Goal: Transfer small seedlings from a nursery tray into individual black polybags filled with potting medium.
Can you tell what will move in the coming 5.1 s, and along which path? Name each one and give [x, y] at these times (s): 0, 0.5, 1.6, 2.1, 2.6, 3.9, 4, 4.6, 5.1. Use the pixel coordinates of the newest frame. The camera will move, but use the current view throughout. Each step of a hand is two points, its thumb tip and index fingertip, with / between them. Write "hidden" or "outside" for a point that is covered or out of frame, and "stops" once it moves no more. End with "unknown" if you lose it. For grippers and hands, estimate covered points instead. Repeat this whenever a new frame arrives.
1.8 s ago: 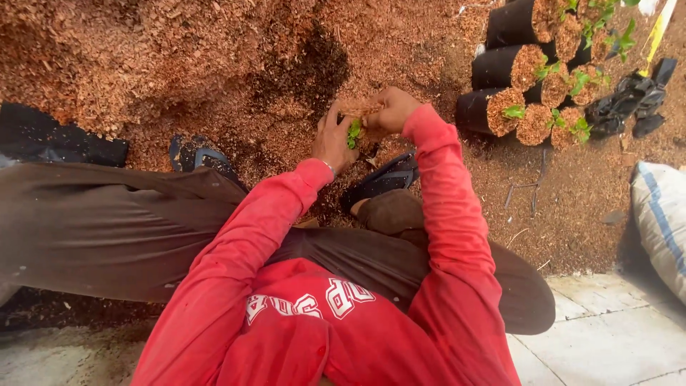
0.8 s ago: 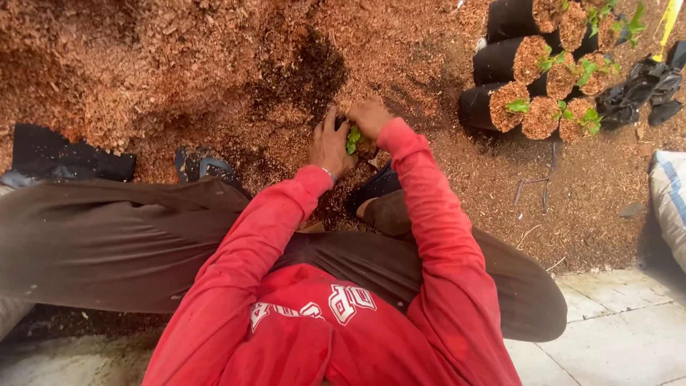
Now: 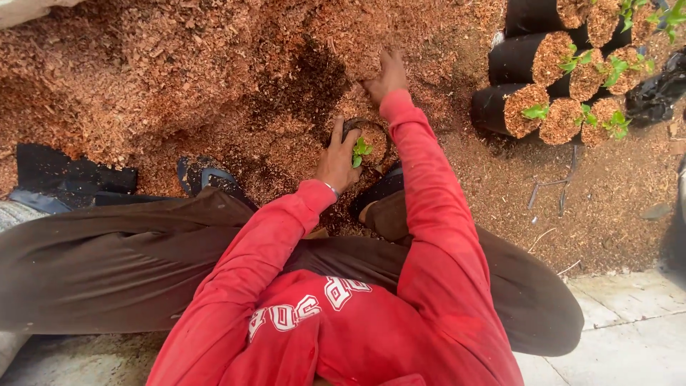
black polybag with seedling: [361, 143] [367, 139] [367, 140] [377, 140] [369, 141] [368, 121] [370, 127] [362, 130] [357, 139]
left hand: [358, 171]/[359, 128] [354, 166]/[359, 126] [347, 162]/[356, 124] [348, 151]/[377, 120] [373, 161]/[341, 122] [355, 150]/[349, 104] [355, 150]/[351, 108] [356, 157]/[357, 115] [364, 165]/[357, 126]
right hand: [363, 85]/[390, 45] [380, 133]/[366, 109] [380, 127]/[373, 116] [396, 132]/[399, 133] [389, 135]/[388, 122] [380, 145]/[379, 117] [381, 144]/[381, 118] [372, 138]/[368, 122] [399, 101]/[396, 95]

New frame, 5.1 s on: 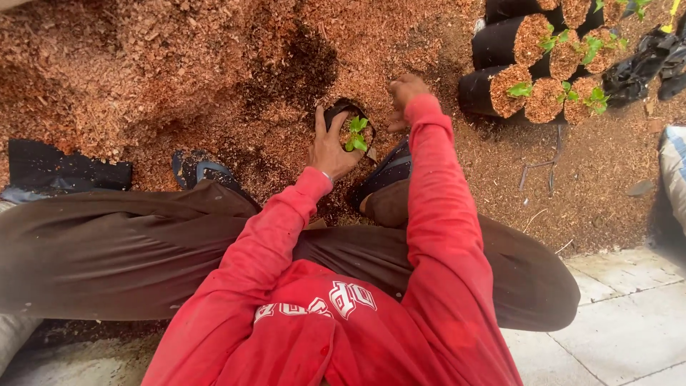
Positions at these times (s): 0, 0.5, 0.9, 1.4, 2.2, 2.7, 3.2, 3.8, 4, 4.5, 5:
black polybag with seedling: [349, 127] [351, 128] [349, 122] [353, 122] [350, 127] [354, 134] [355, 131] [357, 123] [356, 126] [359, 125] [372, 139]
right hand: [388, 88]/[385, 85] [351, 83]/[366, 58] [367, 97]/[359, 81] [370, 112]/[358, 110] [362, 124]/[354, 113] [402, 88]/[398, 100] [353, 74]/[374, 49] [365, 110]/[354, 103] [367, 112]/[358, 108] [374, 129]/[365, 118] [388, 133]/[386, 130]

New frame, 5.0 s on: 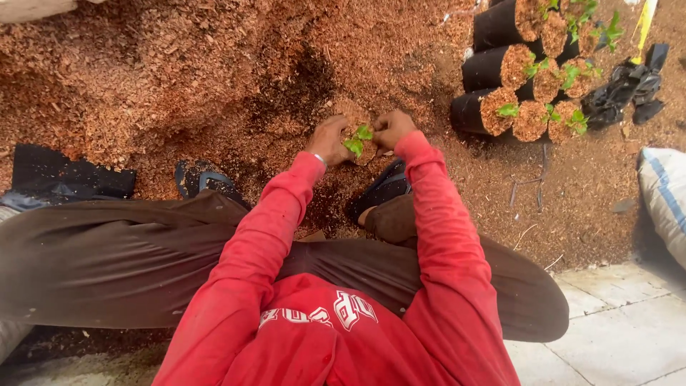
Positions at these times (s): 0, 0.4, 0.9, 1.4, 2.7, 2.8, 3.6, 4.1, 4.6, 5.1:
black polybag with seedling: [359, 140] [367, 137] [356, 132] [346, 126] [344, 125] [344, 124] [344, 128] [341, 124] [348, 121] [349, 130]
left hand: [355, 152]/[347, 115] [362, 142]/[366, 111] [349, 156]/[351, 116] [346, 152]/[340, 107] [336, 147]/[337, 117] [336, 147]/[338, 116] [330, 154]/[341, 112] [355, 141]/[314, 108] [334, 134]/[337, 88] [359, 150]/[347, 111]
right hand: [375, 135]/[373, 132] [386, 138]/[390, 134] [373, 133]/[368, 115] [389, 63]/[389, 66] [356, 112]/[345, 105] [356, 112]/[348, 109] [354, 105]/[348, 108] [351, 101]/[343, 100] [369, 125]/[370, 113] [375, 75]/[373, 77]

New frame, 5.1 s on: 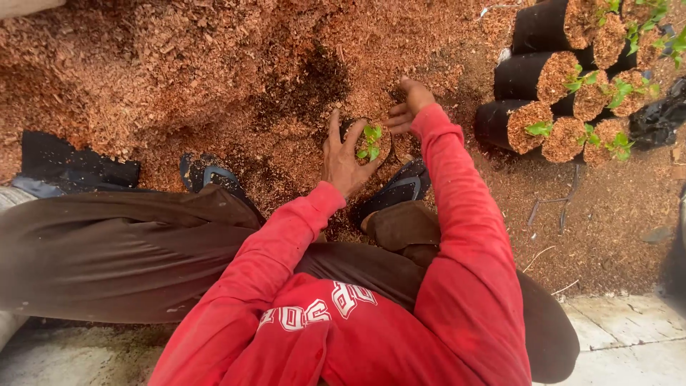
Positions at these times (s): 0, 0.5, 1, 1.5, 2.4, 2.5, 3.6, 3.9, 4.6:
left hand: [374, 161]/[364, 121] [371, 160]/[368, 130] [367, 157]/[371, 132] [361, 158]/[373, 132] [358, 158]/[370, 130] [358, 160]/[370, 132] [356, 162]/[368, 129] [354, 149]/[357, 120] [352, 137]/[351, 124]
right hand: [401, 79]/[399, 80] [382, 68]/[405, 50] [398, 93]/[399, 80] [388, 138]/[375, 120] [363, 90]/[372, 93] [375, 93]/[378, 97] [377, 116]/[372, 122] [389, 129]/[384, 135] [356, 133]/[367, 145]

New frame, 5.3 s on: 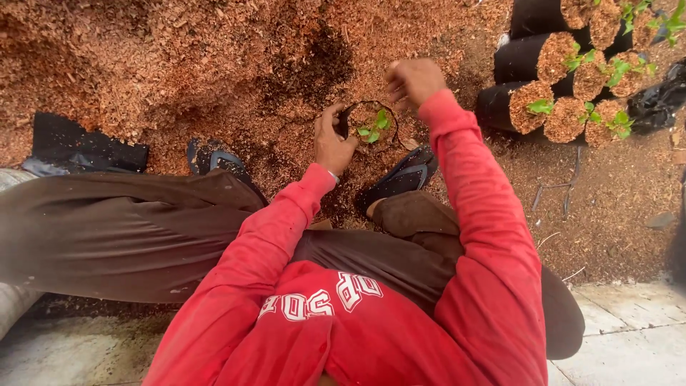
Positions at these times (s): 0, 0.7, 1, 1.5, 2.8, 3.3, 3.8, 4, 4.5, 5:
black polybag with seedling: [368, 125] [366, 138] [367, 132] [375, 126] [373, 132] [371, 132] [375, 128] [367, 134] [362, 140] [432, 111]
left hand: [354, 141]/[343, 109] [369, 153]/[372, 123] [366, 151]/[371, 128] [353, 147]/[356, 114] [356, 142]/[348, 110] [359, 137]/[349, 123] [360, 137]/[365, 128] [361, 135]/[366, 108] [363, 140]/[368, 107] [434, 106]/[439, 71]
right hand: [388, 75]/[383, 84] [363, 81]/[384, 54] [386, 98]/[379, 84] [388, 113]/[367, 106] [376, 85]/[371, 71] [375, 116]/[357, 123] [420, 104]/[409, 83] [390, 149]/[394, 144] [388, 156]/[387, 155] [451, 134]/[449, 132]

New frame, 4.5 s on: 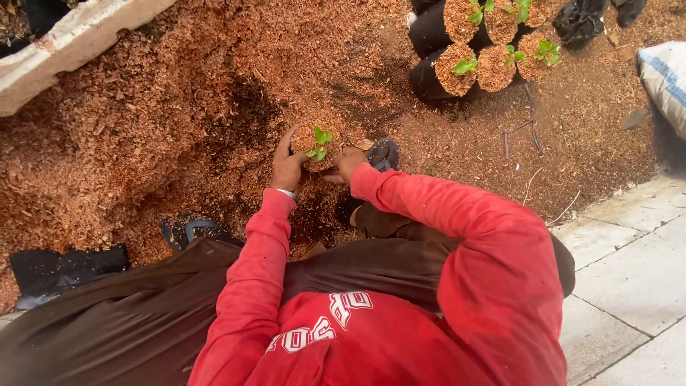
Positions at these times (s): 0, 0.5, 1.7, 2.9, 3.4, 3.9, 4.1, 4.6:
black polybag with seedling: [316, 148] [368, 96] [390, 65] stops
flat empty black polybag: hidden hidden hidden [47, 313] [26, 302] outside outside [129, 170]
left hand: [306, 155]/[297, 121] [354, 99]/[347, 64] [241, 114]/[243, 94] [25, 305]/outside [88, 290]/[69, 289] outside outside [121, 140]/[113, 149]
right hand: [342, 155]/[342, 154] [388, 115]/[385, 114] [349, 117]/[345, 117] [282, 182]/[280, 179] [269, 199]/[270, 193] [231, 187]/[231, 182] [150, 180]/[147, 173] [130, 163]/[129, 143]

